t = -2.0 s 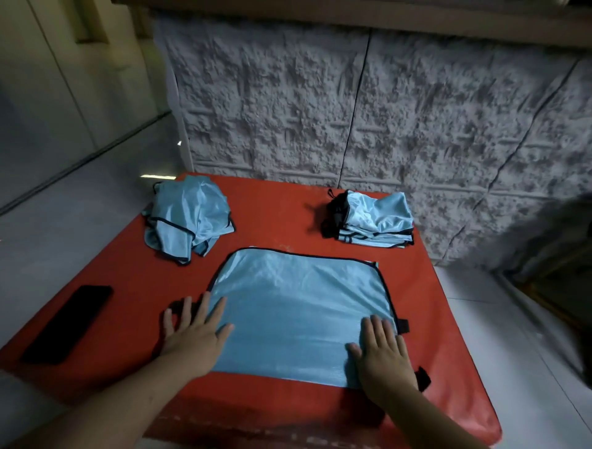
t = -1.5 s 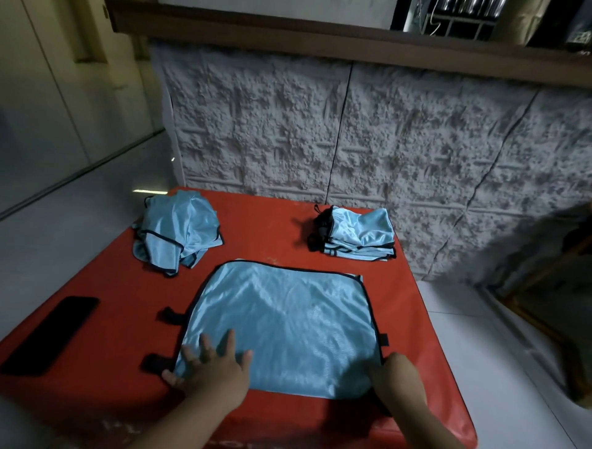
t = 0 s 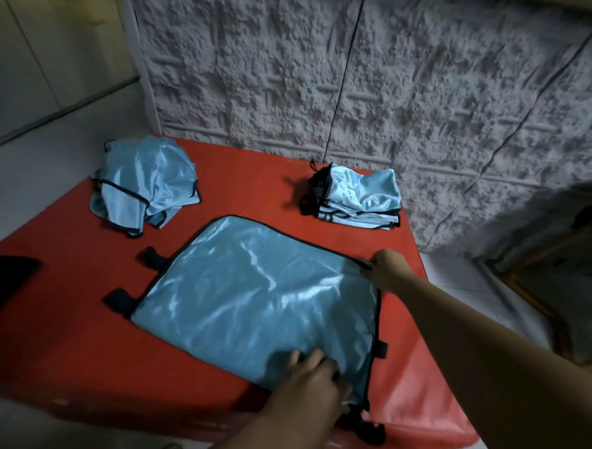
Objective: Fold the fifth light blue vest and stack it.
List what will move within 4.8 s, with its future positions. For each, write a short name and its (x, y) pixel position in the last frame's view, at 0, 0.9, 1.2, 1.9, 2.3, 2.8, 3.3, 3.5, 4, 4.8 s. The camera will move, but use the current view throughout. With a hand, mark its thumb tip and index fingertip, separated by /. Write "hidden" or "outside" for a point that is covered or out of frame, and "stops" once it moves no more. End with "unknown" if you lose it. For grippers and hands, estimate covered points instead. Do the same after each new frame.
light blue vest with black trim: (268, 307) (297, 324) (294, 351) (286, 315) (275, 294) (272, 287) (276, 286) (276, 286) (295, 307) (306, 306)
left hand: (348, 414)/(336, 400) (247, 402)/(279, 394) outside (219, 332)/(221, 334) (210, 257)/(214, 265) (262, 275)/(248, 284) (263, 269)/(254, 238) (268, 276)/(264, 242) (279, 293)/(281, 263) (295, 287)/(288, 255)
right hand: (364, 272)/(374, 274) (418, 359)/(425, 370) (429, 414)/(426, 420) (373, 285)/(381, 287) (328, 239)/(332, 236) (301, 245)/(294, 245) (292, 257)/(309, 235) (298, 263)/(320, 246) (354, 293)/(378, 289) (356, 295)/(366, 307)

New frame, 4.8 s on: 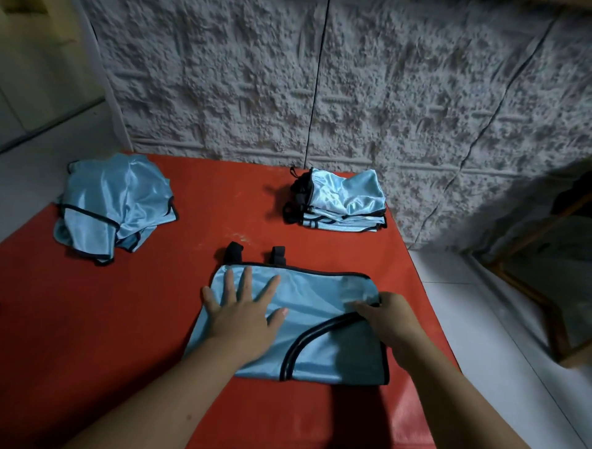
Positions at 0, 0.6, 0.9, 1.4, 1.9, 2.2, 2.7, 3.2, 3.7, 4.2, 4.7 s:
light blue vest with black trim: (298, 322) (292, 324) (263, 332) (252, 324) (254, 323) (260, 324) (261, 325) (266, 329) (265, 341) (267, 327) (270, 310)
left hand: (285, 303)/(274, 269) (277, 320)/(281, 279) (244, 267)/(245, 295) (244, 289)/(236, 287) (225, 349)/(229, 288) (230, 365)/(218, 280) (229, 360)/(213, 354) (225, 352)/(241, 351) (210, 380)/(249, 356) (215, 344)/(243, 339) (227, 290)/(217, 265)
right hand: (349, 305)/(360, 316) (320, 275)/(332, 280) (277, 275)/(284, 276) (264, 297)/(265, 303) (276, 309)/(284, 317) (293, 343)/(310, 320) (290, 346)/(307, 366) (307, 358)/(293, 358) (321, 367)/(292, 349) (314, 352)/(294, 348) (309, 304)/(319, 295)

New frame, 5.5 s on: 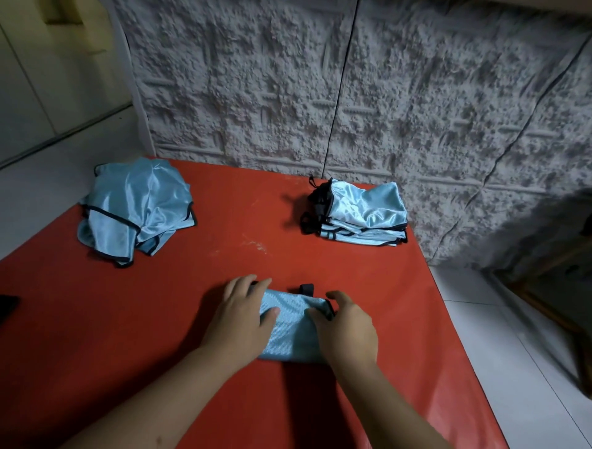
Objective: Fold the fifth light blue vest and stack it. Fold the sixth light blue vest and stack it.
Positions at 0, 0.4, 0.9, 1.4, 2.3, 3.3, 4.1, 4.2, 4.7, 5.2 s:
light blue vest with black trim: (291, 326) (287, 328) (287, 350) (292, 386) (277, 375) (337, 259) (359, 204) stops
light blue vest with black trim: (137, 206) (137, 206) (137, 206) (137, 206) (137, 206) (137, 206) (137, 206) (137, 206) (133, 201) (168, 226)
left hand: (276, 309)/(269, 279) (270, 305)/(268, 290) (270, 316)/(269, 289) (273, 327)/(267, 294) (255, 327)/(242, 334) (301, 253)/(284, 239) (328, 188)/(310, 200) (311, 181)/(299, 199) (168, 226)/(163, 228) (243, 228)/(248, 237)
right hand: (311, 304)/(327, 290) (316, 314)/(317, 301) (352, 389)/(312, 389) (357, 383)/(371, 405) (337, 378)/(354, 393) (386, 252)/(380, 245) (390, 215)/(386, 215) (394, 211)/(392, 207) (288, 235)/(281, 228) (238, 275)/(243, 220)

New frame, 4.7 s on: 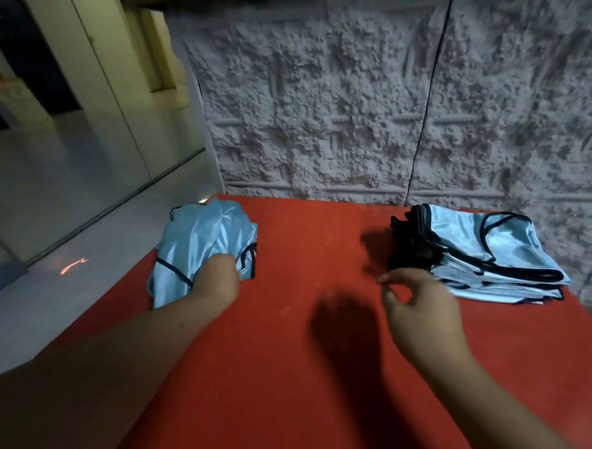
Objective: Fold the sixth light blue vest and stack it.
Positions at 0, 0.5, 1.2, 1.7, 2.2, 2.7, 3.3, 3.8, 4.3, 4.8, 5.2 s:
light blue vest with black trim: (202, 245) (231, 288) outside (367, 401) (393, 427) hidden hidden outside (307, 383) (300, 389) (301, 410)
left hand: (235, 274)/(230, 276) (331, 307)/(335, 314) (304, 418)/(391, 376) (170, 248)/(206, 248) (158, 238)/(179, 222) unknown
right hand: (382, 295)/(373, 286) (322, 365)/(325, 283) outside outside outside unknown

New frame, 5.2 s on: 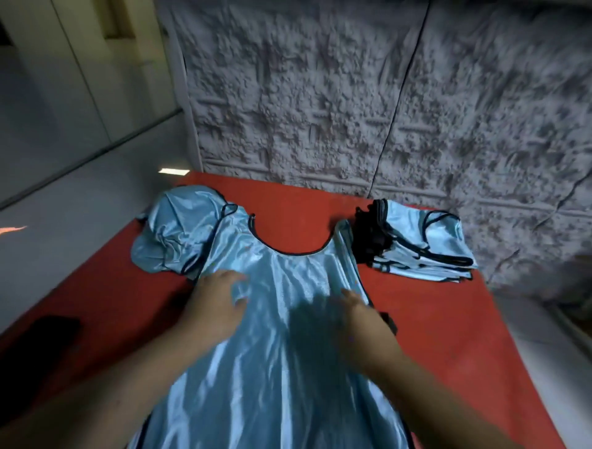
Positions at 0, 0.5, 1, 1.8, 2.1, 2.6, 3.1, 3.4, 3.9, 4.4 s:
light blue vest with black trim: (276, 356) (284, 383) (282, 395) (275, 400) (273, 399) (277, 415) (277, 412) (275, 420) (278, 426) (273, 439)
left hand: (243, 303)/(243, 283) (164, 435)/(135, 416) outside outside outside outside outside outside outside outside
right hand: (336, 328)/(328, 308) outside outside outside outside outside outside outside outside outside

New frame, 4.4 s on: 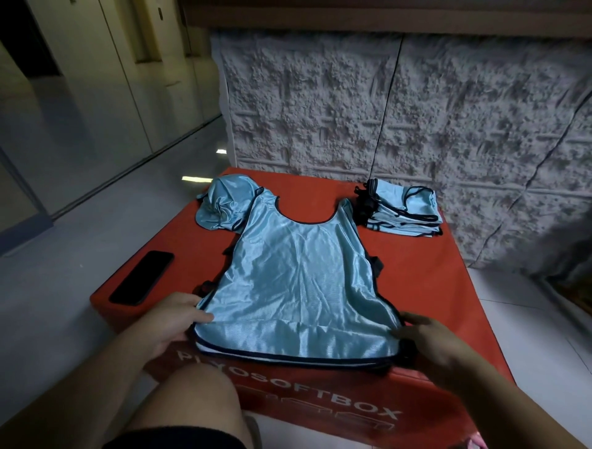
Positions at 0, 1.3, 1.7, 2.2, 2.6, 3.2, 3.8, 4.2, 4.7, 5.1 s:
light blue vest with black trim: (299, 285) hidden hidden hidden (315, 299) (307, 292) (307, 292) (307, 292) (312, 293) (349, 300)

